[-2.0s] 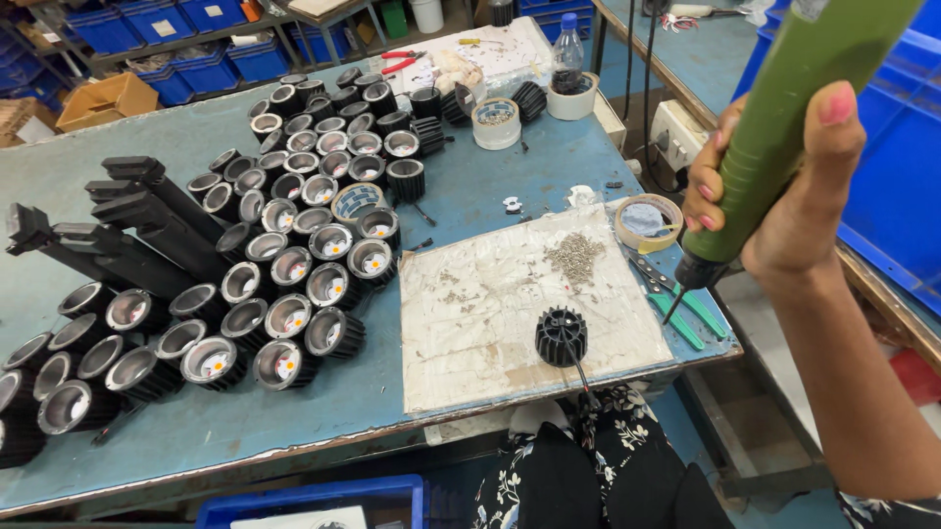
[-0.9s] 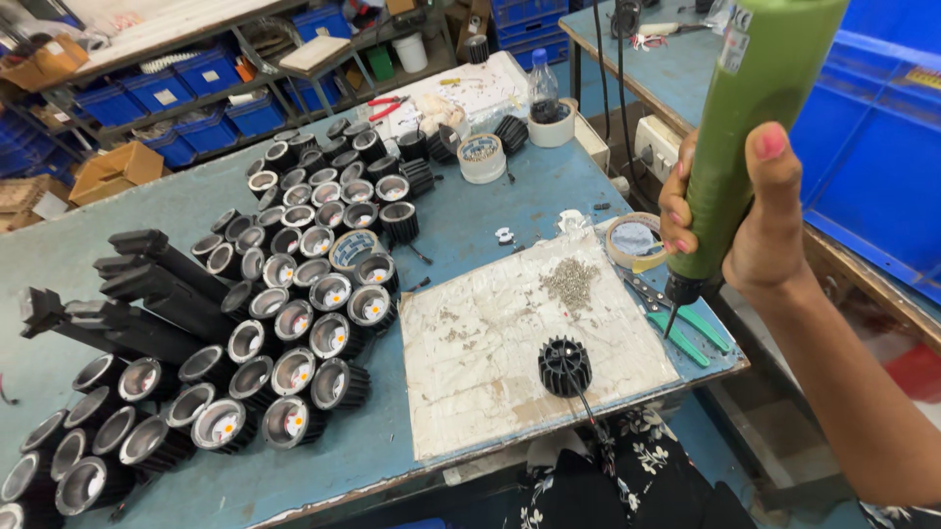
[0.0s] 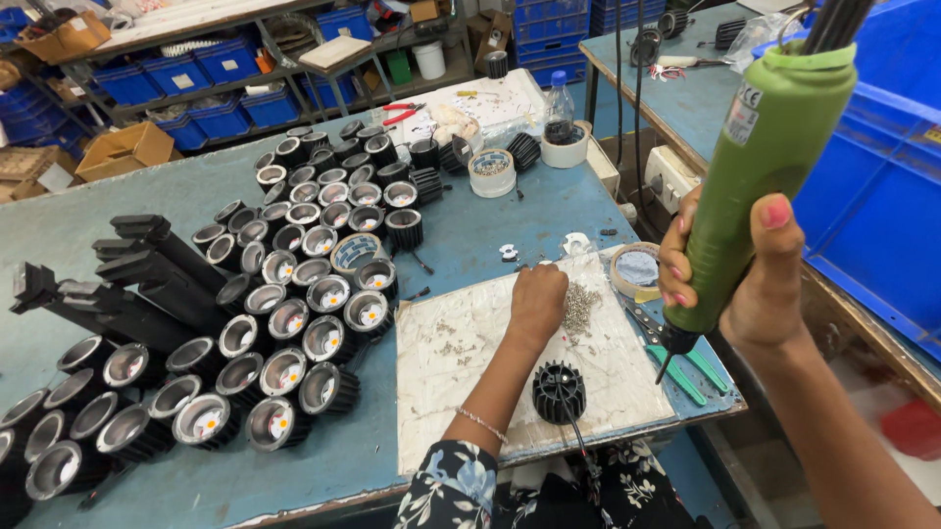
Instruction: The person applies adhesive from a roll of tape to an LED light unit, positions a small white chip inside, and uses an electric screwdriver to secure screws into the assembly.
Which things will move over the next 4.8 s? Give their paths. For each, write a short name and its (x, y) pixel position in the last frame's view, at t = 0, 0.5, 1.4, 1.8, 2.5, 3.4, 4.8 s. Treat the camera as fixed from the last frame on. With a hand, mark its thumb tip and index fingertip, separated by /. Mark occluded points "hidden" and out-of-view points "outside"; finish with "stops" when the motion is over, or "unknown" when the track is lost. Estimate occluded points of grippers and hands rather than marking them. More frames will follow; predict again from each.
green electric screwdriver: (747, 191) (762, 200) (700, 253) (678, 267) (704, 247) (713, 243) (601, 266)
black finned LED housing: (559, 392) (559, 392) (559, 392) (559, 392) (556, 399) (554, 419) (560, 413)
left hand: (556, 289)/(558, 293) (549, 342)/(535, 334) (566, 414)/(545, 401) (570, 413)/(546, 397) (565, 441)/(540, 333) (561, 421)/(548, 385) (554, 405)/(551, 401)
right hand: (788, 207)/(687, 226) (871, 207)/(716, 230) (785, 277)/(663, 261) (751, 297)/(649, 260) (769, 226)/(692, 243) (757, 203)/(704, 237) (635, 286)/(601, 254)

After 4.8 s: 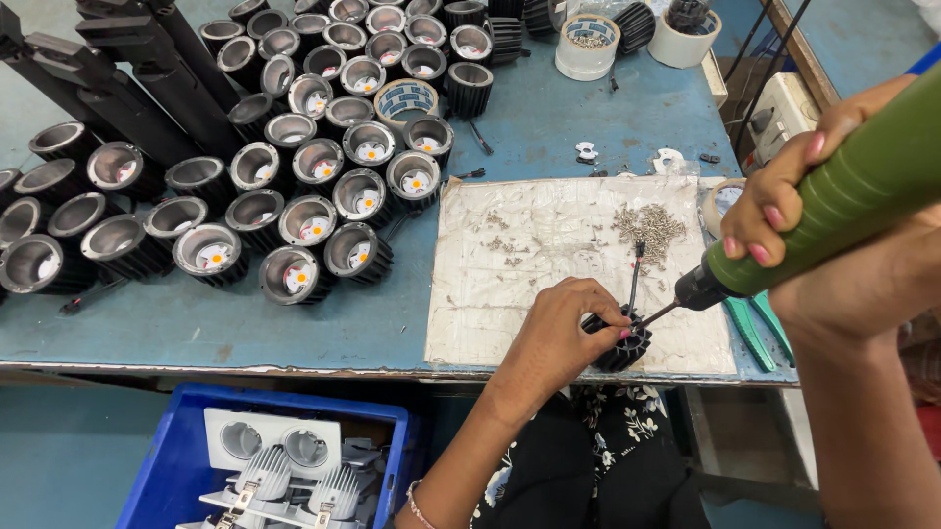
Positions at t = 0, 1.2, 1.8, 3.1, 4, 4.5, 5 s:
green electric screwdriver: (853, 184) (845, 171) (848, 157) (877, 142) (885, 131) (899, 146) (867, 129)
left hand: (625, 331)/(621, 326) (619, 378)/(628, 322) (630, 372)/(627, 319) (633, 375)/(627, 321) (641, 340)/(638, 320) (633, 339)/(632, 320) (630, 337)/(631, 323)
right hand: outside/(820, 169) outside/(767, 182) outside/(763, 180) outside/(764, 183) outside/(760, 175) outside/(782, 189) outside/(754, 190)

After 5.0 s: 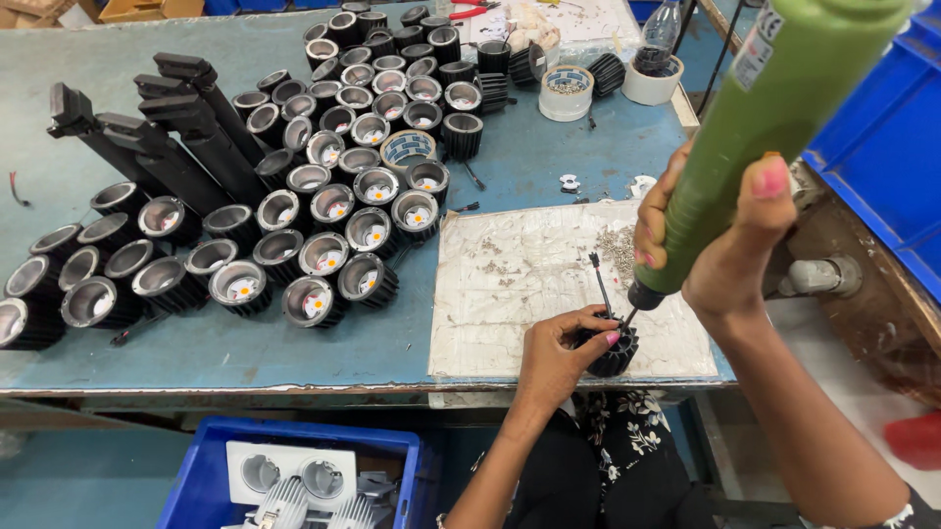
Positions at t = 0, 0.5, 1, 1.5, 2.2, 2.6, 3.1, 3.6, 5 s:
green electric screwdriver: (735, 140) (745, 131) (748, 131) (776, 133) (783, 140) (772, 142) (758, 142) (767, 140) (769, 145)
left hand: (613, 337)/(613, 325) (616, 338)/(608, 326) (622, 336)/(620, 326) (626, 359)/(611, 332) (625, 372)/(616, 332) (612, 347)/(615, 331) (610, 347)/(616, 335) (611, 378)/(613, 335) (631, 380)/(610, 343)
right hand: (777, 171)/(677, 193) (780, 162)/(680, 180) (776, 159)/(670, 181) (807, 166)/(688, 184) (826, 171)/(700, 188) (813, 171)/(693, 190) (806, 164)/(684, 187) (791, 165)/(689, 189) (792, 177)/(688, 185)

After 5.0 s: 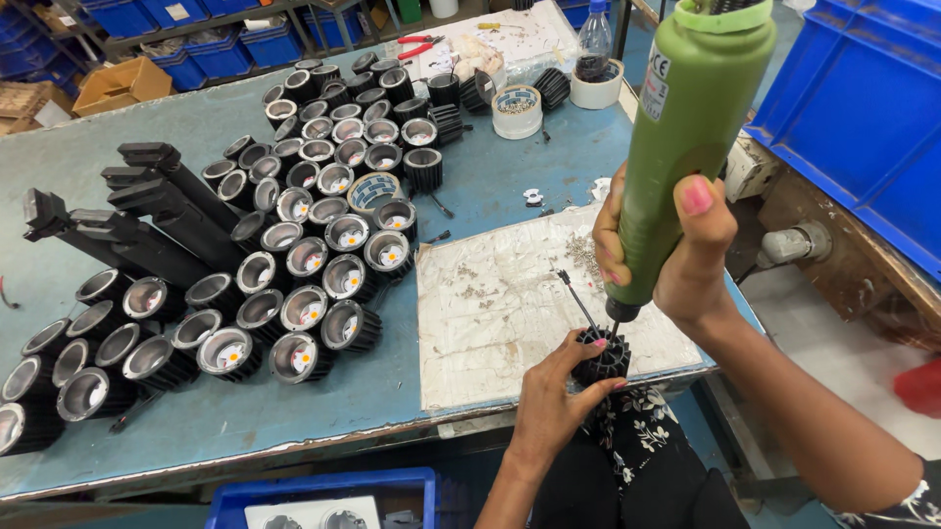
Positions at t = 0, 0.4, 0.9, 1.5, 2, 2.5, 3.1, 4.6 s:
green electric screwdriver: (678, 154) (669, 159) (715, 136) (672, 142) (642, 147) (629, 156) (693, 138) (663, 150)
left hand: (622, 387)/(597, 352) (625, 388)/(600, 350) (622, 386)/(586, 338) (621, 377)/(580, 325) stops
right hand: (697, 185)/(621, 198) (696, 172)/(615, 203) (768, 144)/(655, 178) (709, 165)/(619, 192) (647, 186)/(600, 202) (557, 213)/(581, 228) (613, 188)/(636, 194) (671, 191)/(618, 184)

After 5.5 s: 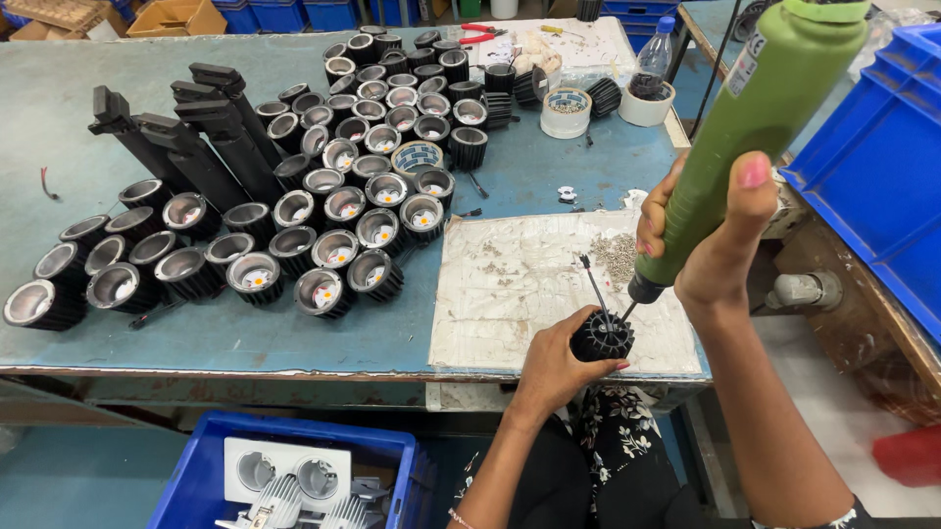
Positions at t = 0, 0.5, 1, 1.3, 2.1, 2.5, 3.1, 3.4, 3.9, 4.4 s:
green electric screwdriver: (735, 147) (717, 144) (719, 145) (747, 137) (754, 135) (738, 127) (719, 138) (726, 139) (727, 146) (709, 149)
right hand: (755, 166)/(674, 198) (730, 162)/(656, 185) (761, 150)/(670, 183) (790, 157)/(689, 191) (813, 167)/(684, 187) (802, 141)/(683, 169) (756, 151)/(656, 189) (774, 155)/(659, 197) (805, 176)/(668, 209) (763, 171)/(640, 214)

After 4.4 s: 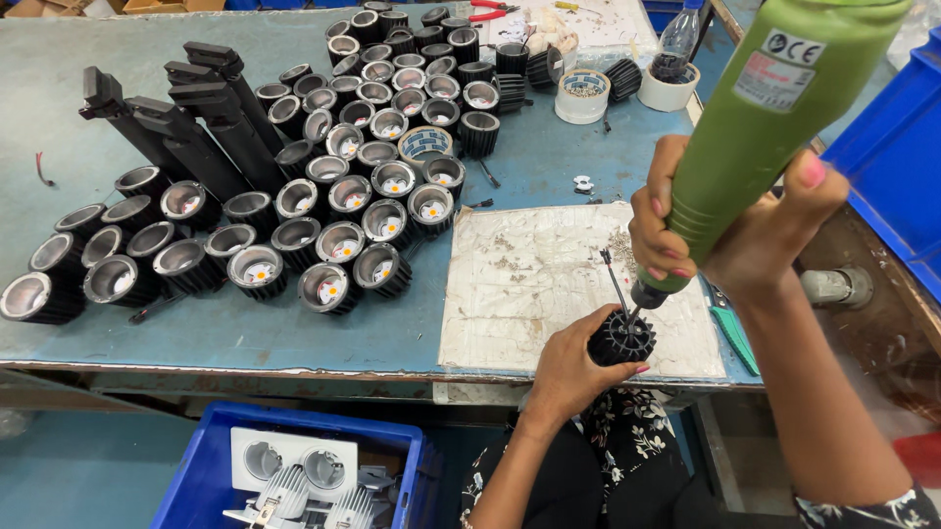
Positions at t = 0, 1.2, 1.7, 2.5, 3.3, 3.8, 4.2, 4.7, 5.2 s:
green electric screwdriver: (743, 140) hidden hidden outside stops
black finned LED housing: (622, 341) (461, 309) (193, 303) (219, 289) stops
black finned LED housing: (544, 68) (544, 68) (544, 68) (544, 68) (551, 71) (555, 47) (620, 63) (671, 340) (673, 440)
left hand: (649, 370)/(617, 307) (448, 309)/(457, 277) (231, 320)/(171, 286) (267, 332)/(194, 341) unknown
right hand: (828, 173)/(671, 214) (743, 249)/(735, 245) (624, 285)/(640, 274) (609, 314)/(611, 309) (551, 88)/(574, 65) (555, 35)/(566, 43) (631, 73)/(643, 72) (684, 400)/(683, 373) (712, 464)/(685, 431)

